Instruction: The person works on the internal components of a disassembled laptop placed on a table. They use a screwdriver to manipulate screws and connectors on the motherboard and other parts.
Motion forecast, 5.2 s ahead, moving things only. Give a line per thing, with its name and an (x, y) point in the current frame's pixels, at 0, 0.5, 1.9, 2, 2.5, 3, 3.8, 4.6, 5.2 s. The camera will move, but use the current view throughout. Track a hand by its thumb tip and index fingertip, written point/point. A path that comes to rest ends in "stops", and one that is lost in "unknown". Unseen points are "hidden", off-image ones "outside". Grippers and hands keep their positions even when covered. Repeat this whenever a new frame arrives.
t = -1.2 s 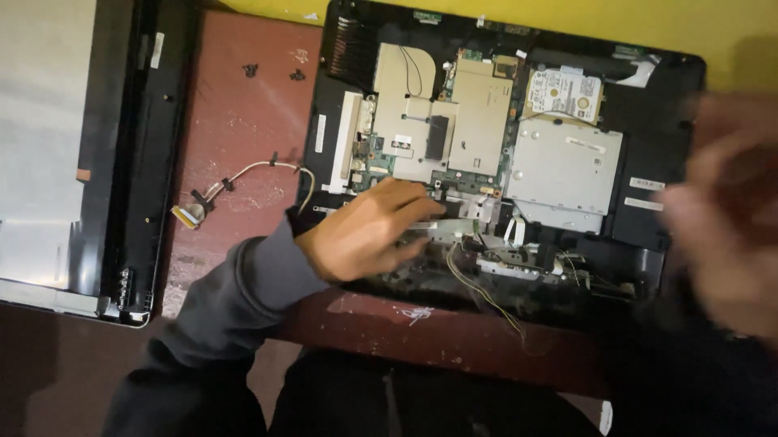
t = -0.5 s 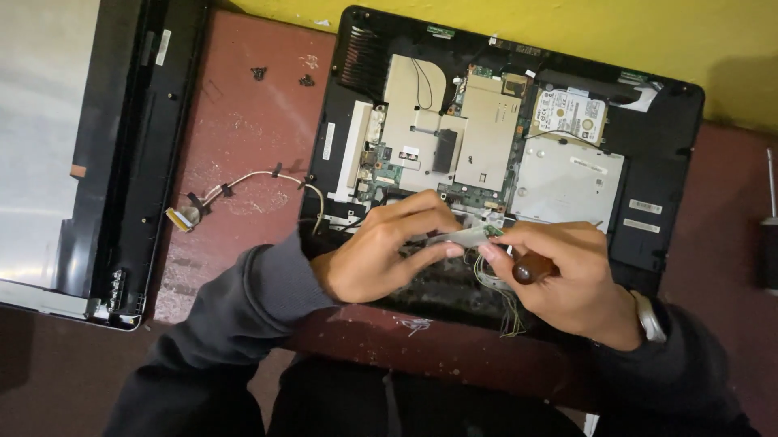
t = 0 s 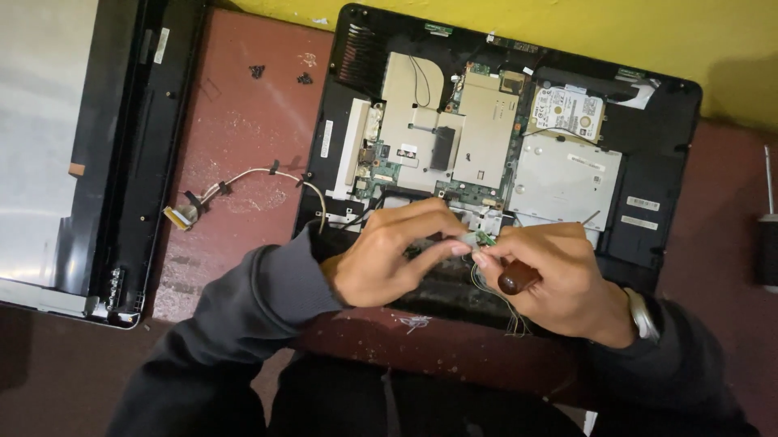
narrow circuit board with grey cover: (459, 240) (423, 209) (487, 198) (493, 196) (468, 204) (466, 225) (489, 231) (371, 147) (200, 113)
brown-handled screwdriver: (521, 274) (529, 267) (524, 245) (524, 246) (515, 259) (524, 280) (549, 297) (499, 270) (511, 255)
thin multicolored wire bundle: (498, 295) (502, 290) (492, 296) (491, 297) (491, 297) (493, 302) (494, 304) (473, 291) (473, 291)
left hand: (465, 249)/(469, 238) (420, 206)/(420, 201) (463, 249)/(468, 251) (461, 248)/(465, 251) (455, 250)/(462, 254) (465, 259)/(475, 266) (462, 272)/(454, 271) (385, 181)/(378, 171) (208, 122)/(191, 142)
right hand: (476, 259)/(495, 267) (485, 255)/(494, 255) (485, 232)/(505, 244) (483, 236)/(505, 246) (479, 247)/(492, 259) (485, 252)/(493, 267) (500, 276)/(519, 283) (459, 260)/(457, 245) (474, 257)/(471, 233)

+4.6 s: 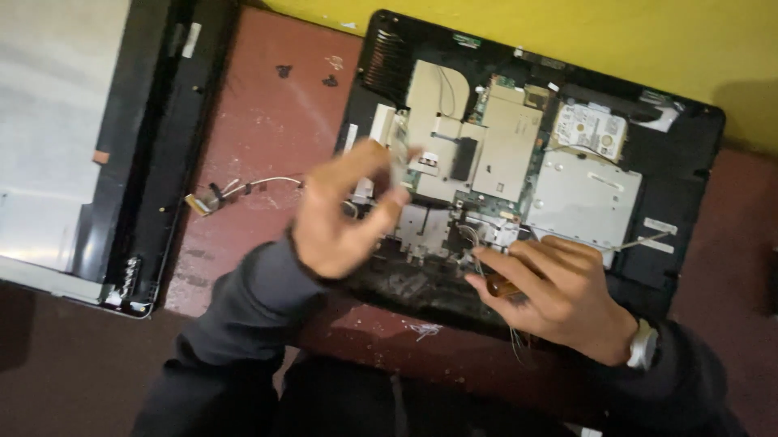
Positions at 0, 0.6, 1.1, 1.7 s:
narrow circuit board with grey cover: (399, 155) (222, 109) (233, 107) (233, 106)
brown-handled screwdriver: (515, 283) (525, 268) (516, 270) (523, 270)
left hand: (410, 189)/(403, 179) (230, 118)/(211, 137) (237, 123)/(218, 127) (232, 119)/(212, 129)
right hand: (475, 270)/(475, 256) (487, 268)/(487, 244) (479, 269)/(479, 251) (486, 267)/(487, 250)

